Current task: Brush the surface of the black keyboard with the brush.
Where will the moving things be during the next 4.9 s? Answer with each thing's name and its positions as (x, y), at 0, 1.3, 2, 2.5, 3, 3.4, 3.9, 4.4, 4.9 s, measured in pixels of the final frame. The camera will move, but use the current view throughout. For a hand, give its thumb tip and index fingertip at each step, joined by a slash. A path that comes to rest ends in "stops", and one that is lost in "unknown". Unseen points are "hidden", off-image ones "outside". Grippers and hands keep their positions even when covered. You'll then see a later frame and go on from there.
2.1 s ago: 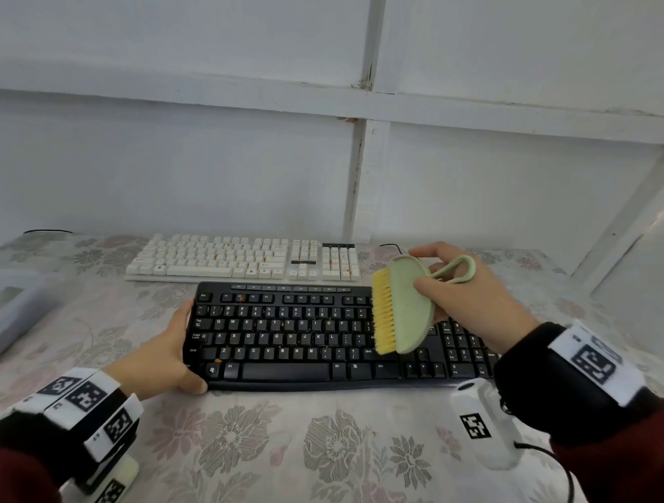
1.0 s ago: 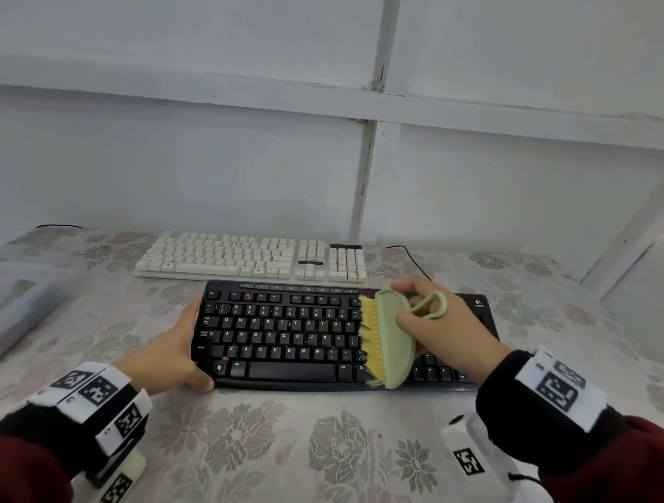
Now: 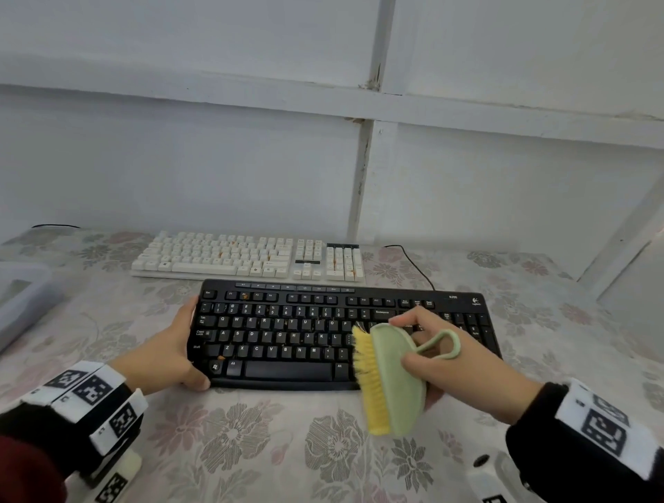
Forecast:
pale green hand brush with yellow bristles: (391, 379) (379, 344) (375, 340) (387, 290) (368, 377) (363, 301) (363, 370) (355, 323) (350, 293)
right hand: (402, 358)/(383, 332) (392, 328)/(379, 303) (386, 328)/(373, 299) (405, 278)/(398, 249) (378, 354)/(358, 331) (376, 290)/(368, 258) (373, 345)/(354, 322) (366, 306)/(355, 279) (362, 282)/(353, 253)

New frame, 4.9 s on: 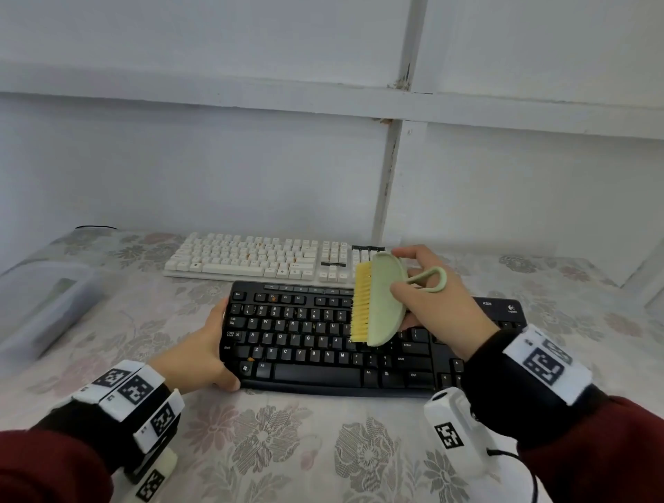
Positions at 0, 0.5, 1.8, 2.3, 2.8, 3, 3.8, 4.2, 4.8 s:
pale green hand brush with yellow bristles: (381, 299) (372, 380) (357, 366) (353, 298) (338, 370) (354, 292) (348, 292) (329, 341) (325, 303)
right hand: (393, 287)/(384, 258) (379, 354)/(360, 331) (366, 344)/(351, 321) (364, 285)/(359, 257) (345, 343)/(327, 319) (366, 279)/(359, 251) (357, 277)/(355, 249) (338, 325)/(329, 297) (333, 285)/(328, 258)

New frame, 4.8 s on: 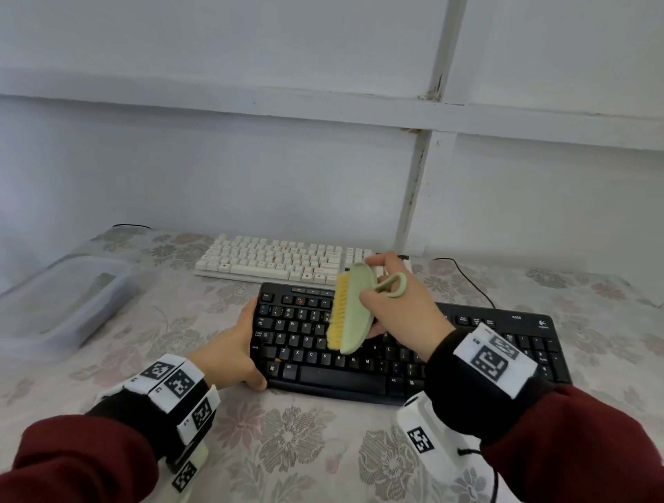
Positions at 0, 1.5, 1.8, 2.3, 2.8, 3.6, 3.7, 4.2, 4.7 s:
pale green hand brush with yellow bristles: (354, 308) (351, 299) (337, 299) (325, 371) (317, 343) (300, 367) (306, 333) (304, 341) (285, 361)
right hand: (363, 291)/(358, 264) (360, 283)/(358, 257) (346, 283)/(343, 255) (331, 348)/(321, 324) (321, 329)/(317, 304) (305, 343)/(296, 318) (316, 312)/(309, 287) (312, 319)/(303, 293) (290, 338)/(282, 311)

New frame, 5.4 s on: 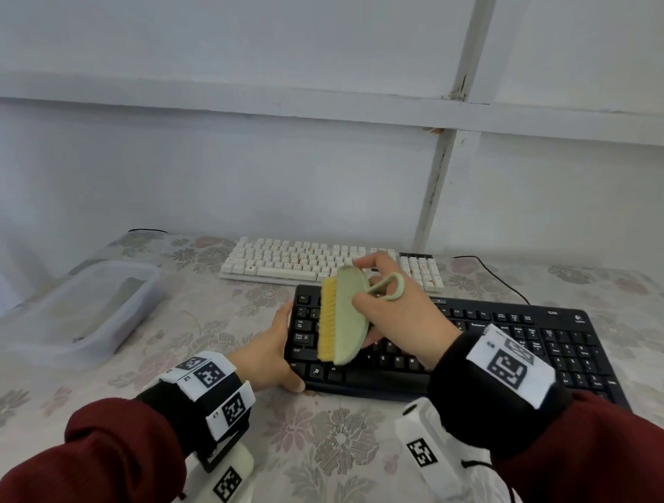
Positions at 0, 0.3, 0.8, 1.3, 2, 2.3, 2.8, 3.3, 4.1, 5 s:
pale green hand brush with yellow bristles: (345, 314) (326, 313) (335, 302) (391, 308) (392, 288) (352, 275) (380, 285) (435, 285) (507, 295) (355, 295)
right hand: (356, 296)/(349, 269) (332, 298)/(326, 272) (341, 286)/(336, 261) (403, 288)/(397, 256) (406, 262)/(411, 282) (352, 250)/(360, 267) (395, 260)/(400, 275) (448, 259)/(453, 274) (527, 276)/(534, 290) (358, 277)/(364, 288)

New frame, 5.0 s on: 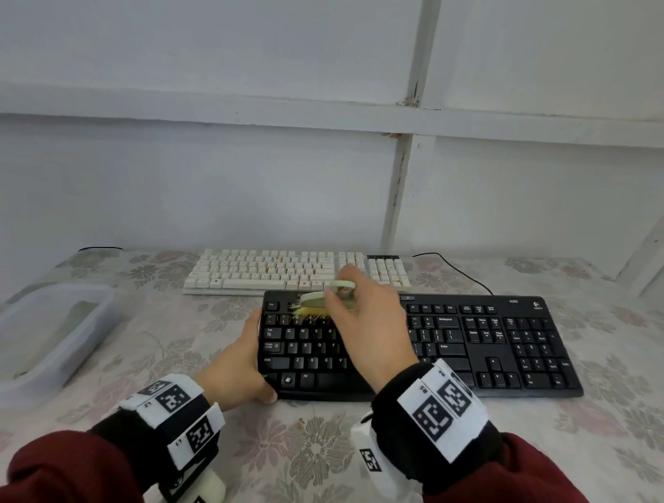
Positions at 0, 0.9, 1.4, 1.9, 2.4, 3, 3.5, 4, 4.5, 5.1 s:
pale green hand brush with yellow bristles: (321, 302) (386, 305) (423, 308) (450, 305) (470, 308) (540, 308) (520, 287) (271, 323) (306, 310) (370, 319)
left hand: (273, 397)/(274, 301) (273, 396)/(275, 302) (272, 398)/(274, 302) (274, 397)/(272, 301) (275, 398)/(272, 303) (274, 399)/(272, 302) (275, 397)/(273, 300) (279, 396)/(277, 320) (274, 395)/(275, 301) (273, 397)/(273, 300)
right hand: (323, 284)/(329, 295) (397, 287)/(402, 301) (440, 292)/(443, 304) (467, 289)/(472, 298) (491, 294)/(497, 305) (563, 295)/(565, 302) (535, 272)/(540, 279) (271, 307)/(276, 303) (311, 295)/(319, 306) (382, 305)/(388, 315)

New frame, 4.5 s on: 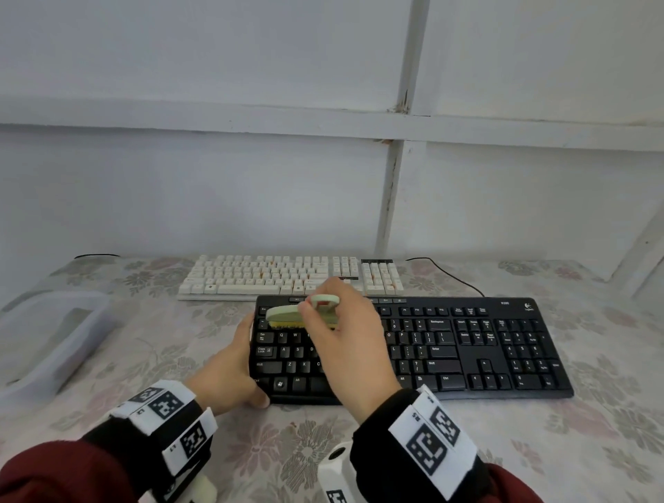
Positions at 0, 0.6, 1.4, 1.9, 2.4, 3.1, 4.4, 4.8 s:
pale green hand brush with yellow bristles: (295, 314) (359, 322) (400, 322) (468, 316) (469, 320) (532, 318) (437, 305) (275, 337)
right hand: (300, 299)/(307, 310) (371, 309)/(376, 318) (412, 309)/(416, 316) (474, 298)/(470, 299) (483, 306)/(484, 304) (545, 305)/(548, 304) (443, 299)/(446, 305) (273, 324)/(281, 325)

